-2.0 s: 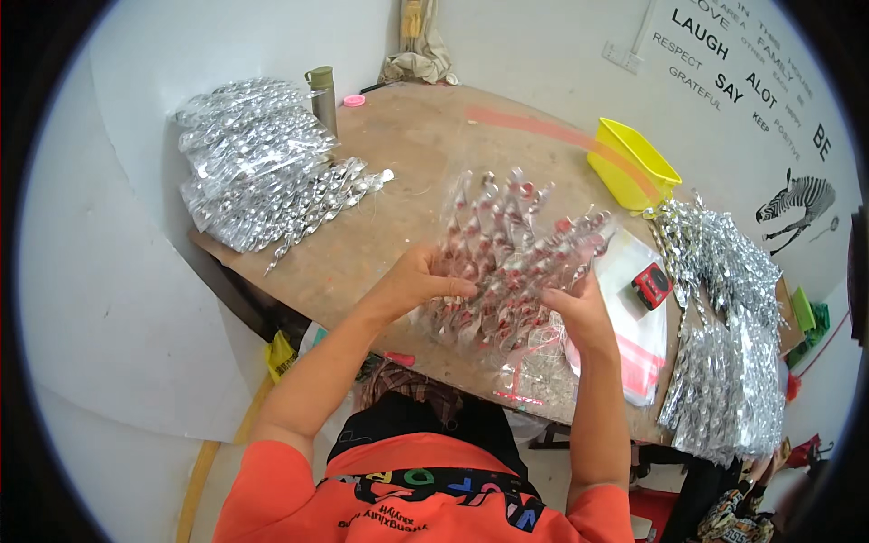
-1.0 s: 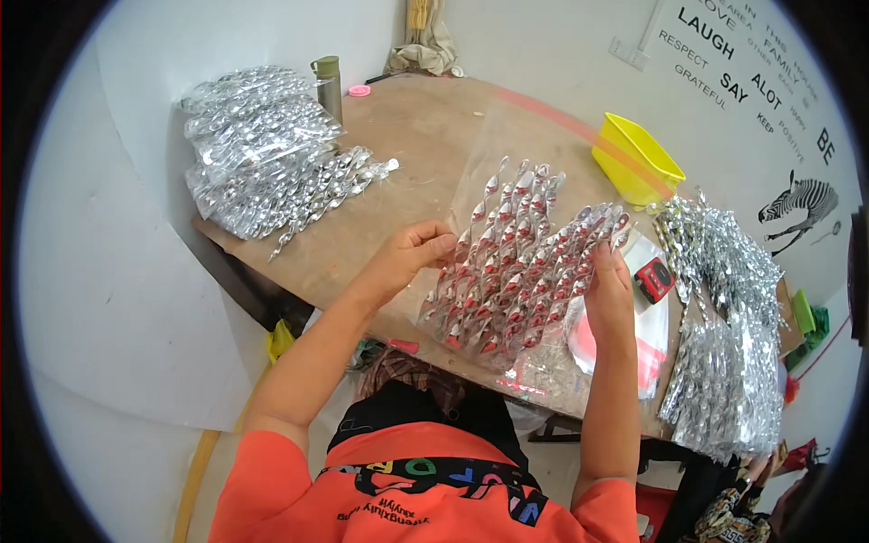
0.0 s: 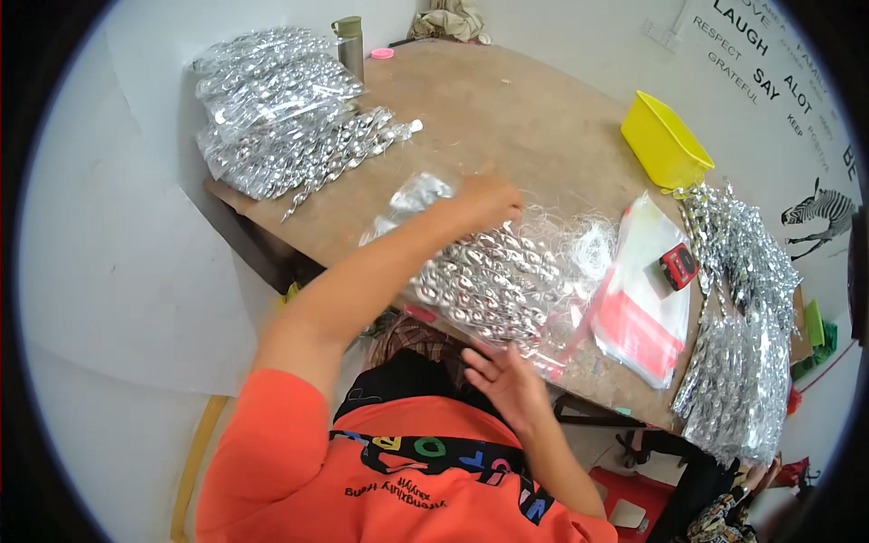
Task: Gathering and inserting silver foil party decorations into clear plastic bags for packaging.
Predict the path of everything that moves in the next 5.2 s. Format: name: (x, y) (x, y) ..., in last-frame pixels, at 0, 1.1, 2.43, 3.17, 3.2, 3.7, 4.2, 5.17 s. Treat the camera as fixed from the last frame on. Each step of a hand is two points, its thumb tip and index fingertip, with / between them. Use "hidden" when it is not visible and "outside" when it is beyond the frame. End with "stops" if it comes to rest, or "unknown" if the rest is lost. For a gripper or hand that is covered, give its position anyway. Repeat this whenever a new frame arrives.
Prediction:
clear plastic bag of silver foil spirals: (486, 276) (474, 271) (457, 259) (456, 260) (459, 261) (453, 256) (453, 255) (447, 261)
left hand: (514, 215)/(509, 212) (479, 265)/(475, 221) (498, 292)/(511, 264) (486, 286)/(488, 255) (476, 290)/(474, 260) (441, 352)/(447, 367) (442, 354)/(450, 371) (410, 335)/(438, 314)
right hand: (515, 342)/(490, 336) (526, 411)/(500, 382) (501, 381)/(501, 354) (500, 374)/(500, 351) (500, 374)/(501, 353) (465, 367)/(467, 358) (456, 373)/(461, 369) (577, 485)/(585, 481)

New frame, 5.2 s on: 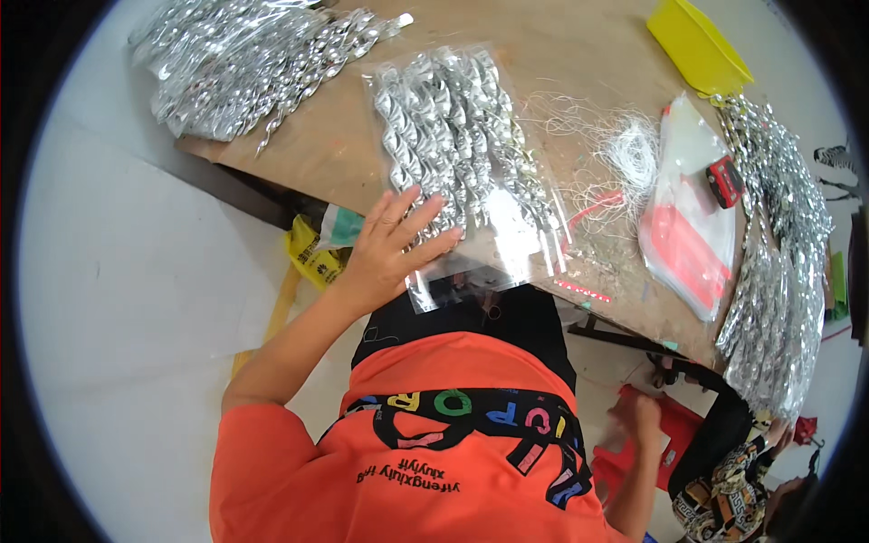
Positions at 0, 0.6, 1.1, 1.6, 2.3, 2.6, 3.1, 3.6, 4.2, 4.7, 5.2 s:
clear plastic bag of silver foil spirals: (462, 166) (449, 158) (447, 161) (442, 155) (445, 149) (430, 149) (442, 142) (441, 146) (443, 142) (444, 145) (433, 157)
left hand: (425, 260)/(456, 234) (419, 262)/(437, 236) (408, 278)/(422, 256) (390, 247)/(388, 233) (374, 222)/(376, 225) (433, 269)/(423, 223) (422, 263)/(426, 213) (436, 259)/(436, 202) (417, 262)/(414, 203) (376, 227)/(383, 223) (404, 245)/(423, 244)
right hand: (612, 418)/(619, 413) (539, 290)/(549, 231) (532, 267)/(519, 247) (530, 227)/(524, 220) (552, 208)/(552, 169) (476, 261)/(480, 207) (468, 269)/(468, 210) (444, 261)/(446, 199) (475, 270)/(486, 211) (539, 249)/(548, 209) (532, 253)/(541, 213)

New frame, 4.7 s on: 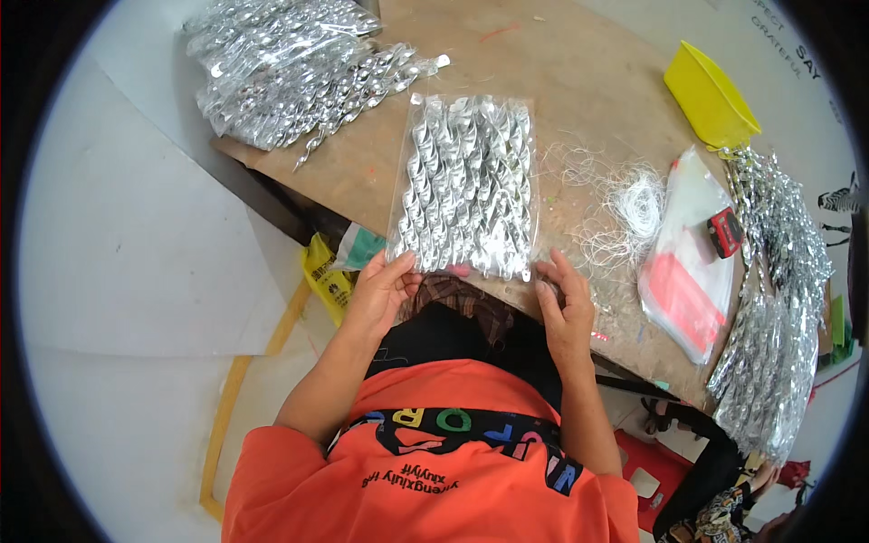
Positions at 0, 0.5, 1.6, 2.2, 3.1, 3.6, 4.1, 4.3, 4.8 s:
clear plastic bag of silver foil spirals: (467, 186) (457, 195) (461, 221) (460, 235) (454, 233) (449, 237) (463, 236) (480, 229) (483, 233)
left hand: (398, 255)/(403, 251) (422, 273)/(439, 275) (425, 306)/(439, 310) (375, 270)/(398, 272) (419, 305)/(434, 284) (414, 297)/(419, 274) (429, 295)/(432, 272) (432, 341)/(438, 334) (347, 121)/(308, 92)
right hand: (544, 287)/(555, 251) (538, 291)/(549, 255) (523, 308)/(505, 309) (526, 319)/(525, 342) (471, 350)/(467, 359) (498, 347)/(492, 352) (498, 336)/(494, 340) stops

